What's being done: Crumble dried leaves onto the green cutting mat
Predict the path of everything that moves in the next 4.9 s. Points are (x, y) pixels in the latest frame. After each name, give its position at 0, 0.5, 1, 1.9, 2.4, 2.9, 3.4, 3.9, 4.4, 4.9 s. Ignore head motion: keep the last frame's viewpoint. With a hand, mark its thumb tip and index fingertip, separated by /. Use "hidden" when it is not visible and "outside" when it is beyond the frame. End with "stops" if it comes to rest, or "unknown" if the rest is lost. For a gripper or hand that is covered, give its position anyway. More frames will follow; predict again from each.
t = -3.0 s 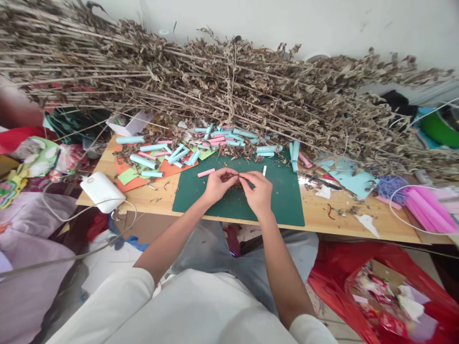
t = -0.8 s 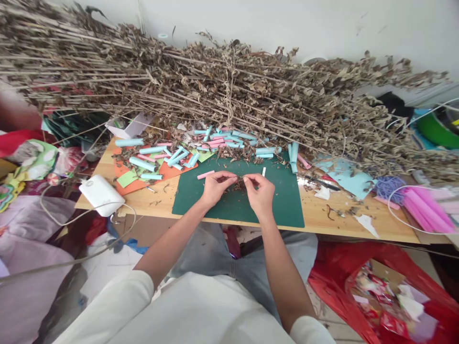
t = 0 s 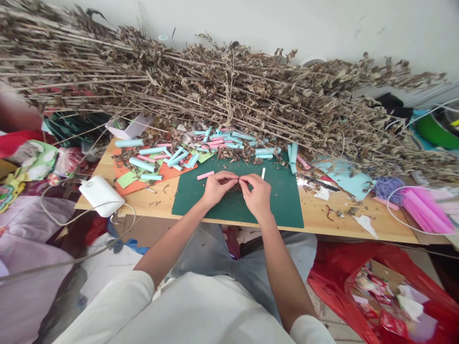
right hand: (241, 180)/(238, 181) (246, 179)/(242, 178) (245, 180)/(242, 181) (246, 177)/(243, 177) (246, 178)/(241, 176) (243, 179)/(239, 182) (248, 178)/(245, 179) (251, 177)/(246, 178) (246, 180)/(241, 181) (246, 180)/(241, 181)

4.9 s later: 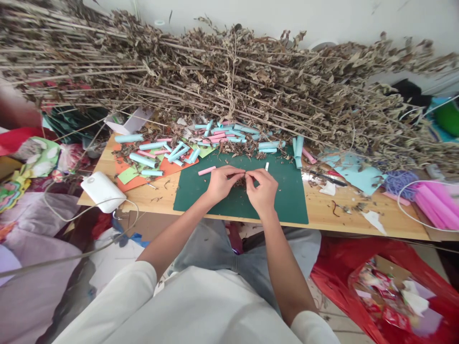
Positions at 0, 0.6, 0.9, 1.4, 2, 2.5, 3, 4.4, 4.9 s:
left hand: (243, 175)/(246, 172) (241, 171)/(241, 167) (242, 170)/(239, 167) (245, 174)/(243, 169) (244, 172)/(242, 169) (245, 173)/(241, 172) (244, 175)/(244, 174) stops

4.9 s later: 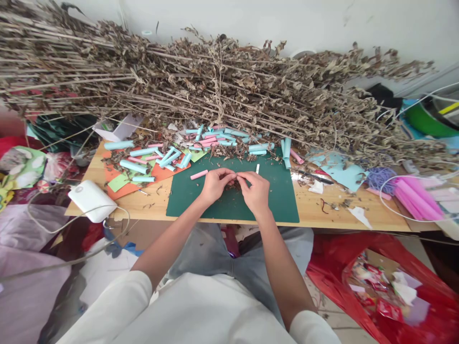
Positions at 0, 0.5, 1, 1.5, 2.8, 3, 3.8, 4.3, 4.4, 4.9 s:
left hand: (238, 175)/(237, 178) (239, 174)/(238, 178) (237, 176)/(237, 180) (230, 179)/(236, 174) (233, 178)/(235, 177) stops

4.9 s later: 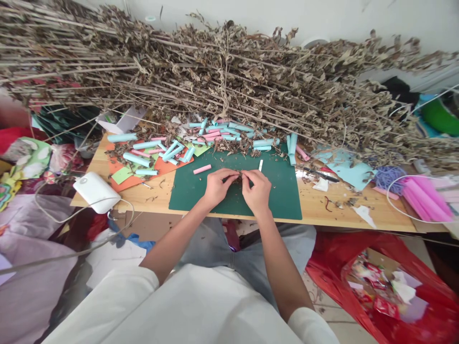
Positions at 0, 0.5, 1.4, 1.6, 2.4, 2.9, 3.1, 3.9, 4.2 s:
small gray-brown dried leaf: hidden hidden hidden hidden hidden hidden (221, 138) (238, 161) (239, 169)
left hand: (237, 175)/(240, 174) (236, 175)/(238, 175) (235, 174)/(238, 171) (237, 175)/(238, 172) (219, 151)/(223, 151) (221, 141)/(221, 143) (220, 140)/(222, 143) (235, 163)/(236, 163) (236, 174)/(239, 174)
right hand: (245, 175)/(240, 174) (242, 176)/(239, 177) (243, 176)/(239, 170) (242, 175)/(238, 175) (246, 176)/(240, 173) (248, 177)/(242, 174) (248, 177)/(242, 175) (244, 171)/(244, 158) (242, 173)/(238, 164)

